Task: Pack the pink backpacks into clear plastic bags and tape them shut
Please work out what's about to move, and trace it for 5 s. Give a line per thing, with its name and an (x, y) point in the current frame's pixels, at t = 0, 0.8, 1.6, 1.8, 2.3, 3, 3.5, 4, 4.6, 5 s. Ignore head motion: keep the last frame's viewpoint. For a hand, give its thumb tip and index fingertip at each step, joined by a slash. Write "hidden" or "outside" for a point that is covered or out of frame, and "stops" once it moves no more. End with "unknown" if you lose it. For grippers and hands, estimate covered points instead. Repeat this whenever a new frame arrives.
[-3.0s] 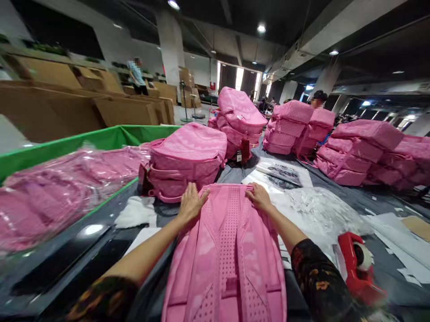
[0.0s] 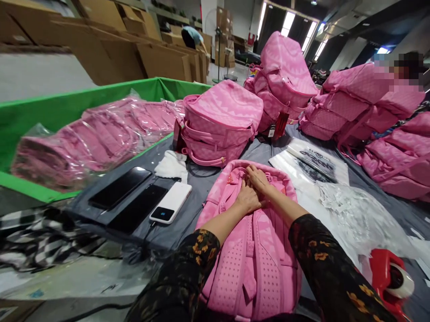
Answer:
pink backpack: (247, 240) (257, 228) (260, 212) (258, 205) (259, 240) (262, 245) (259, 232) (259, 228) (263, 264) (263, 264)
clear plastic bag: hidden hidden hidden hidden hidden hidden (313, 165) (310, 165) (303, 174) (278, 196)
left hand: (268, 202)/(265, 182) (265, 186)/(264, 175) (260, 237)/(258, 234) (257, 235)/(257, 234) (257, 246)/(259, 218) (272, 219)/(273, 194) (267, 218)/(269, 197) (267, 218)/(270, 197) (270, 192)/(267, 194) (240, 216)/(235, 224)
right hand: (247, 174)/(245, 172) (258, 207)/(256, 196) (249, 254)/(249, 247) (245, 270)/(247, 269) (252, 272)/(253, 268) (273, 196)/(270, 188) (287, 173)/(289, 173) (300, 168)/(297, 169) (273, 183)/(274, 185) (276, 186)/(272, 193)

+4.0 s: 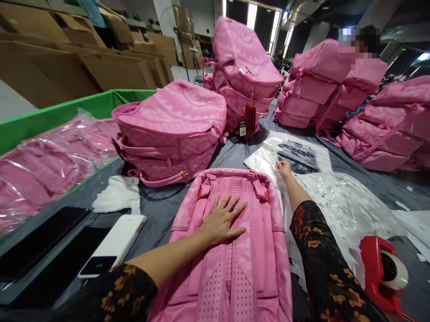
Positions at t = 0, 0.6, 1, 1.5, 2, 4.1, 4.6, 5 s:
pink backpack: (228, 252) outside stops
clear plastic bag: (289, 157) (271, 175) (245, 207) (237, 205) (251, 200) (223, 215) (233, 285) (235, 287)
left hand: (245, 230)/(246, 204) (235, 205)/(237, 205) (199, 245)/(195, 256) (183, 208)/(186, 206) (211, 215)/(202, 214) (139, 250)/(153, 230) outside unknown
right hand: (279, 162)/(277, 164) (240, 191)/(244, 193) (243, 195)/(241, 203) (258, 220)/(253, 214) (297, 220)/(299, 217) (293, 240)/(286, 224) outside outside

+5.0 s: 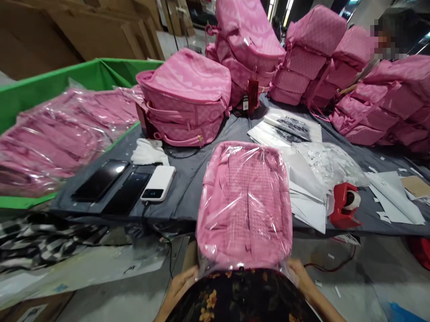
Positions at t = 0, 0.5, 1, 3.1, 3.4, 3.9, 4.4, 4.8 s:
clear plastic bag: (245, 213) (242, 168) (238, 166) (238, 166) (247, 170) (248, 163) (248, 169) (248, 174)
white paper sheet: (283, 248) (283, 248) (271, 224) (268, 242) (277, 239) (297, 191) (303, 205) hidden
right hand: (282, 266)/(289, 275) (296, 201)/(299, 209) (271, 211)/(271, 206) (277, 255)/(272, 247) (291, 216)/(289, 205) (326, 190)/(313, 183) (313, 216)/(311, 214) (299, 224)/(302, 226)

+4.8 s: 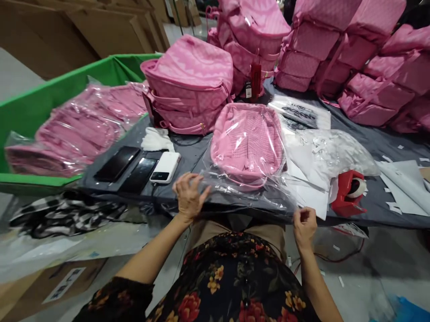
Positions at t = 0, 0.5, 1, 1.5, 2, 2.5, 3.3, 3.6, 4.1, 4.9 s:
clear plastic bag: (247, 159) (240, 160) (246, 163) (240, 161) (243, 159) (242, 158) (240, 154) (242, 153) (243, 153) (241, 149)
left hand: (208, 186)/(204, 183) (185, 208)/(171, 222) (186, 190)/(188, 196) (182, 184)/(185, 189) (178, 192)/(176, 185) (182, 193)/(189, 192) (244, 183)/(238, 178) (236, 182)/(233, 177) (233, 172)/(229, 175) (235, 174)/(229, 178)
right hand: (297, 209)/(301, 212) (304, 221)/(304, 221) (299, 200)/(297, 206) (295, 195)/(293, 203) (302, 209)/(306, 204) (311, 195)/(304, 196) (301, 179)/(301, 184) (301, 180)/(301, 185) (301, 180)/(301, 185) (363, 204)/(361, 211)

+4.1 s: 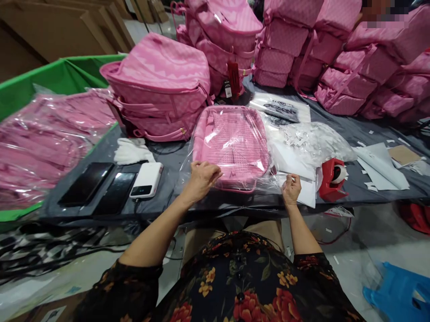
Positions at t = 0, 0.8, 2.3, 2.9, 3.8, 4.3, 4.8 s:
left hand: (221, 175)/(217, 179) (223, 176)/(217, 181) (223, 174)/(217, 180) (223, 174)/(216, 180) (201, 175)/(202, 175) stops
right hand: (288, 174)/(289, 178) (344, 188)/(343, 194) (246, 178)/(252, 175) (255, 169)/(254, 166) (323, 176)/(326, 174) (339, 189)/(343, 190) (330, 197)/(337, 204)

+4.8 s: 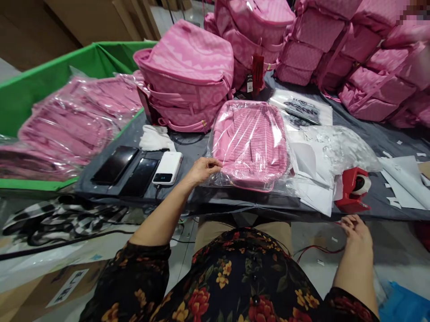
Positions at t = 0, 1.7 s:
left hand: (220, 169)/(222, 168) (229, 148)/(225, 147)
right hand: (348, 208)/(356, 217) (285, 183)/(291, 175)

